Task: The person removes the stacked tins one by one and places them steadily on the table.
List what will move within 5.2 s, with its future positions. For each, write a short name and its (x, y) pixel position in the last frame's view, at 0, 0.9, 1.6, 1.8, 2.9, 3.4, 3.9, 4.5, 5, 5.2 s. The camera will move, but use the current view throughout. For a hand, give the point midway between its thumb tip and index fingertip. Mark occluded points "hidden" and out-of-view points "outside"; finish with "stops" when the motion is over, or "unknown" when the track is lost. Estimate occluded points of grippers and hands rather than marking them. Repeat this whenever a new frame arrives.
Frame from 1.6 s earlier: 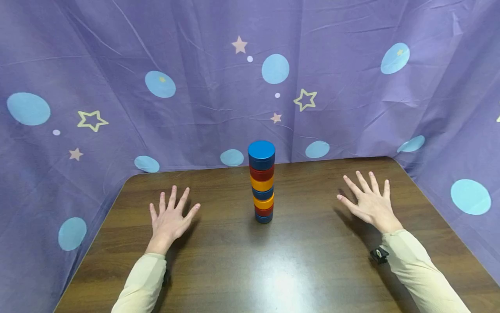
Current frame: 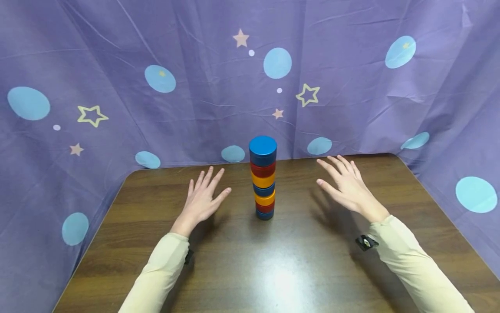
blue round tin: (263, 150) (263, 150) (263, 150) (263, 150) (264, 150) (266, 150) (279, 145) (292, 147) (296, 153) (297, 154)
left hand: (220, 179) (242, 165) (257, 164) stops
right hand: (313, 171) (291, 157) (279, 145) (275, 143) (259, 147) (262, 147) (275, 140) (287, 144) (292, 150) (292, 151)

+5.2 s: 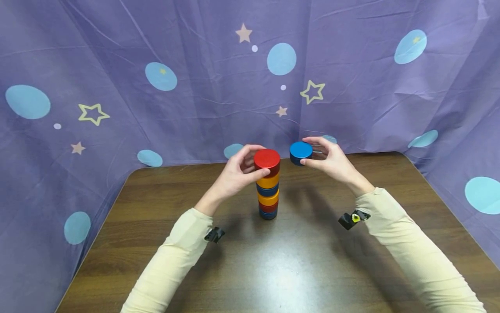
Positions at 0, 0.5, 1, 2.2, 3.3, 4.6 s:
blue round tin: (301, 153) (296, 162) (292, 170) (288, 178) stops
left hand: (262, 161) (261, 161) (260, 161) (260, 162) (260, 169) (262, 174)
right hand: (296, 150) (292, 160) (288, 168) (286, 174) (294, 158) (262, 160)

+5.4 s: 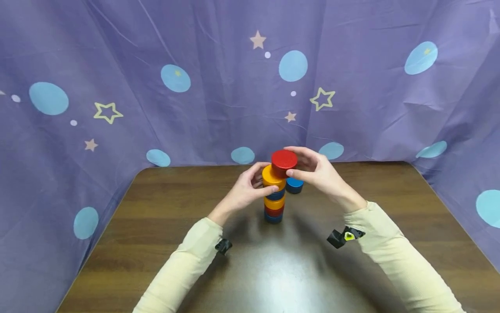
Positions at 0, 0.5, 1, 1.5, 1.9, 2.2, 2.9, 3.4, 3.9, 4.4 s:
red round tin: (284, 163) (292, 160) (303, 160) (308, 166) (313, 167) (316, 169) (320, 177) (319, 181) stops
right hand: (279, 159) (287, 157) (297, 157) (302, 164) (307, 166) (309, 168) (313, 177) stops

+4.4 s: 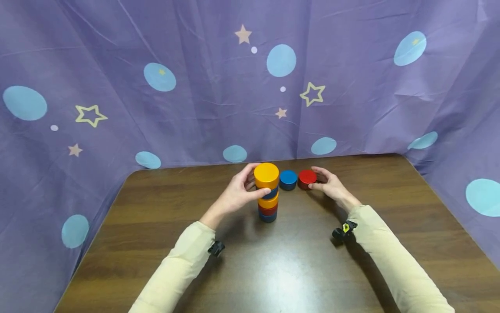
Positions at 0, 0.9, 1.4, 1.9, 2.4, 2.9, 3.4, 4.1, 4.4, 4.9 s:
orange round tin: (266, 176) (266, 176) (266, 176) (266, 176) (266, 176) (267, 177) (269, 177) (291, 169) (298, 170) (311, 173)
left hand: (263, 178) (263, 178) (263, 179) (265, 186) stops
right hand: (305, 177) (310, 169) (302, 169) (294, 171) (276, 175) (263, 176) (263, 175) (284, 167) (291, 168) (304, 170)

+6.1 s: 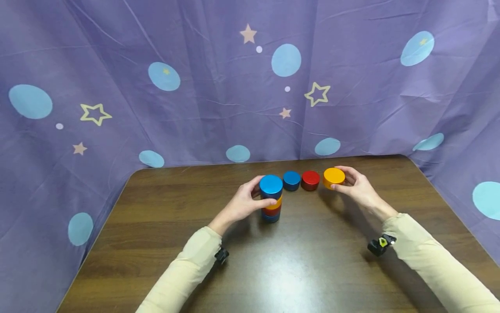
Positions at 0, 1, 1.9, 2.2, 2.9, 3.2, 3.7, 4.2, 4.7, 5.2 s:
right hand: (328, 177) (324, 178) (331, 177) (335, 175) (318, 176) (311, 177) (297, 178) (279, 178) (266, 182) (264, 184)

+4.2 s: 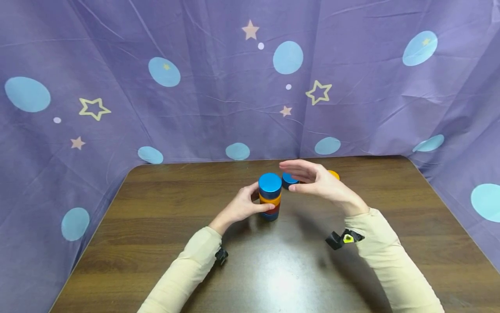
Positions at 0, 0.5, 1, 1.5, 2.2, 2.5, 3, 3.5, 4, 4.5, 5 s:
blue round tin: (270, 185) (270, 185) (271, 185) (285, 181) (301, 177) (308, 175) (320, 173) (332, 171) (342, 172) (350, 175) (353, 178)
right hand: (279, 177) (266, 181) (264, 183) (277, 180) (294, 175) (301, 173) (312, 171) (324, 168) (334, 168) (341, 171) (344, 174)

